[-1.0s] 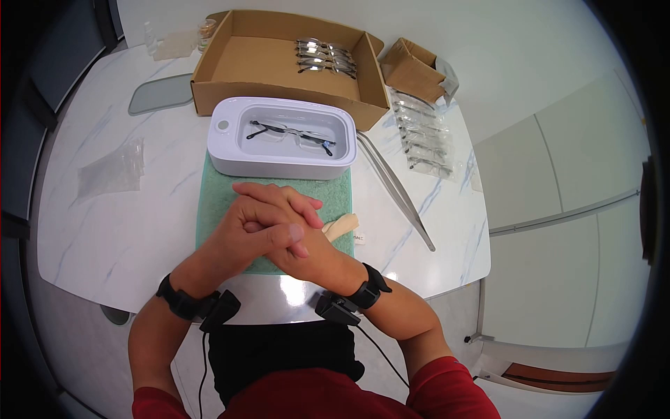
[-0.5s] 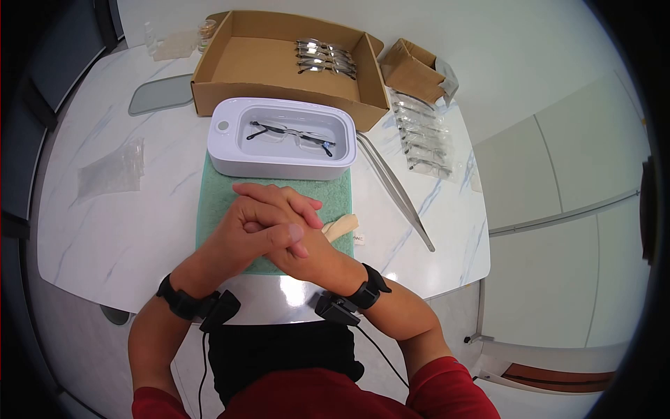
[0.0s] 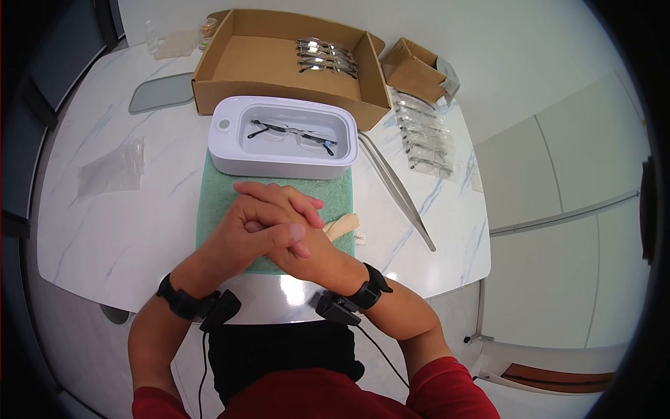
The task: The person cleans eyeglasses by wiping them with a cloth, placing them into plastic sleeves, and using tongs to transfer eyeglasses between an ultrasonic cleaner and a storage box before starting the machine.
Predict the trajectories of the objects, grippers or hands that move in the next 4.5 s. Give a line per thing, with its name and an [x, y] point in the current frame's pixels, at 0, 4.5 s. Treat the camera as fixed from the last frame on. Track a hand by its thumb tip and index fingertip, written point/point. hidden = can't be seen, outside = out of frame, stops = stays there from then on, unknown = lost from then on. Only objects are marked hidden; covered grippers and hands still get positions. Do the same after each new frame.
right hand: [252, 230]/[236, 183] [248, 228]/[236, 199]

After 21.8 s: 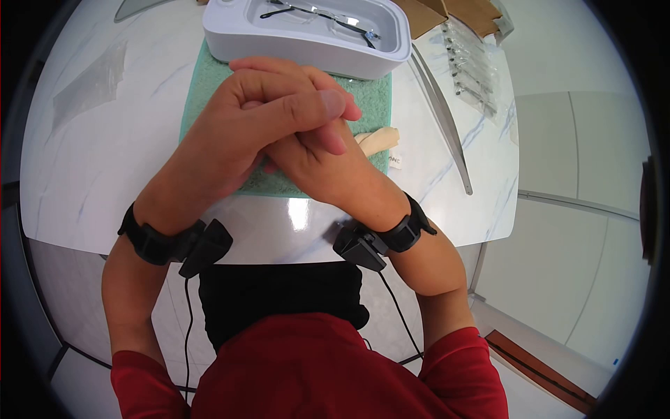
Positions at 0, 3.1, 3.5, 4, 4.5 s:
left hand: [332, 103]/[327, 149] [320, 97]/[311, 152] [326, 83]/[304, 142] [333, 123]/[300, 171] [363, 134]/[353, 173]

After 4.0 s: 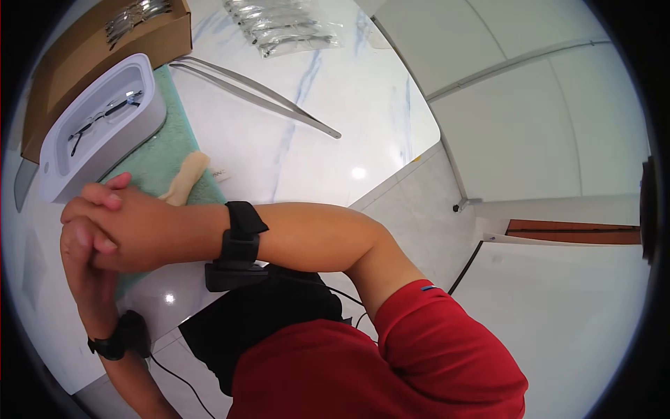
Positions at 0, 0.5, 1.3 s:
left hand: [78, 225]/[103, 257] [92, 215]/[119, 236] [87, 219]/[106, 241]
right hand: [93, 254]/[73, 230] [99, 243]/[73, 225] [83, 271]/[58, 258]

